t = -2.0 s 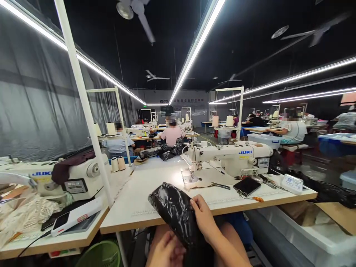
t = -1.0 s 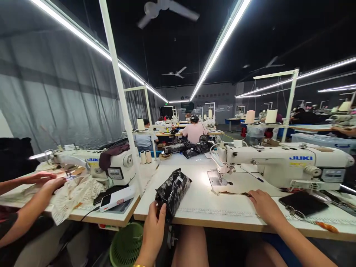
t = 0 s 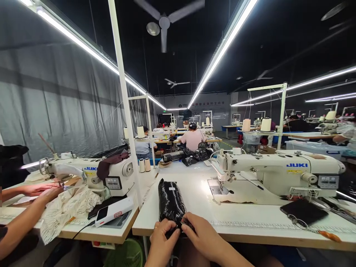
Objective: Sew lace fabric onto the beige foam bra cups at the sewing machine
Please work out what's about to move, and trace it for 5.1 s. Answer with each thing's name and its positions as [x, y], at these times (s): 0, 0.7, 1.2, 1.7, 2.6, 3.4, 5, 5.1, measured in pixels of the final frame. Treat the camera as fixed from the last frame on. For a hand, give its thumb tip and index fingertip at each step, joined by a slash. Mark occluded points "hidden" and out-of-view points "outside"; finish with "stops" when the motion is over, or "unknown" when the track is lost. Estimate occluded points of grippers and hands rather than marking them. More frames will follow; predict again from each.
black plastic bag of bra cups: [171, 202] [175, 206] [176, 206] [180, 206] [188, 201] [187, 167] [185, 160] [185, 161]
left hand: [178, 228]/[177, 233] [180, 233]/[179, 242] [184, 234]/[184, 242] [186, 235]/[187, 239] unknown
right hand: [184, 224]/[184, 227] [189, 229]/[187, 228] [190, 230]/[188, 233] unknown

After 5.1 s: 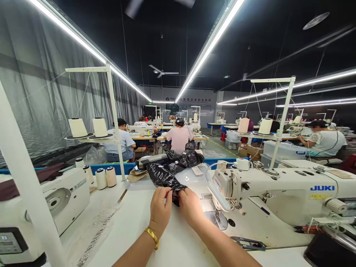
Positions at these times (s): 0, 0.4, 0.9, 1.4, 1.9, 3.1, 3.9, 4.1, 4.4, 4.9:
black plastic bag of bra cups: [165, 180] [169, 190] [169, 182] stops
black thread snips: [248, 243] [248, 243] [248, 243] [240, 246] outside [235, 250] [264, 251] stops
beige foam bra cups: hidden [185, 209] [195, 225] [196, 207] stops
white lace and mesh piece: hidden hidden hidden outside outside [172, 255] outside outside outside outside
left hand: [169, 191]/[172, 192] [156, 188]/[156, 187] [129, 207]/[128, 201] [162, 235]/[166, 232] [145, 238]/[150, 229] [171, 240]/[176, 230] [185, 240]/[168, 253] [189, 242]/[173, 259] [194, 233]/[193, 227] [197, 218]/[207, 220]
right hand: [182, 196]/[179, 200] [190, 206]/[190, 210] [214, 233]/[210, 232] [242, 250]/[241, 261] outside [237, 254]/[231, 239] [193, 256]/[195, 264] [214, 254]/outside [227, 242]/[235, 257] [229, 234]/[228, 244]

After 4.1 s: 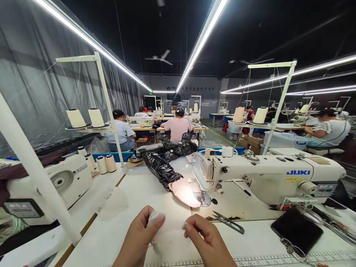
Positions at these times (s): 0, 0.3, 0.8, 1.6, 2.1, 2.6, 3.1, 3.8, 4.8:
white lace and mesh piece: [170, 234] [185, 237] [186, 233] [198, 249] [187, 214] [188, 205] [193, 203] [195, 202] [198, 209]
left hand: [166, 212]/[155, 224] [176, 207]/[176, 203] [179, 196]/[188, 198] outside/[203, 245] [183, 229]/[185, 231] [193, 211]/[193, 219] [198, 210]/[201, 216] [201, 210]/[205, 213] [202, 200]/[202, 201]
right hand: [186, 220]/[186, 233] [202, 214]/[208, 225] [205, 208]/[206, 216] [207, 259]/[203, 257] [201, 220]/[196, 224] [209, 208]/[208, 215] [215, 211]/[208, 216] [215, 212]/[206, 212] [213, 205]/[207, 206]

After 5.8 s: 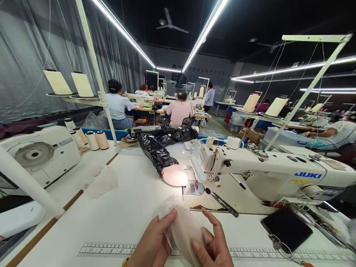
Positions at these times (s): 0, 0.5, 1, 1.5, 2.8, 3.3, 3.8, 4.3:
white lace and mesh piece: [182, 230] [185, 229] [186, 230] [198, 232] [198, 215] [197, 213] [196, 210] [195, 208]
left hand: [177, 206]/[181, 209] [182, 211]/[186, 210] [184, 208]/[189, 212] [190, 243]/[197, 248] [192, 215]/[195, 218] [190, 204]/[193, 209] [184, 196]/[185, 200] [187, 193]/[188, 198]
right hand: [197, 237]/[200, 210] [201, 231]/[204, 209] unknown

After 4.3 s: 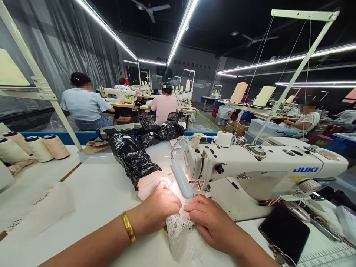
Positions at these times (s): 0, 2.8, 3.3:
white lace and mesh piece: [182, 230] [188, 212] [182, 213]
right hand: [199, 219]/[190, 225] [201, 200]/[193, 198] [192, 219]/[183, 207]

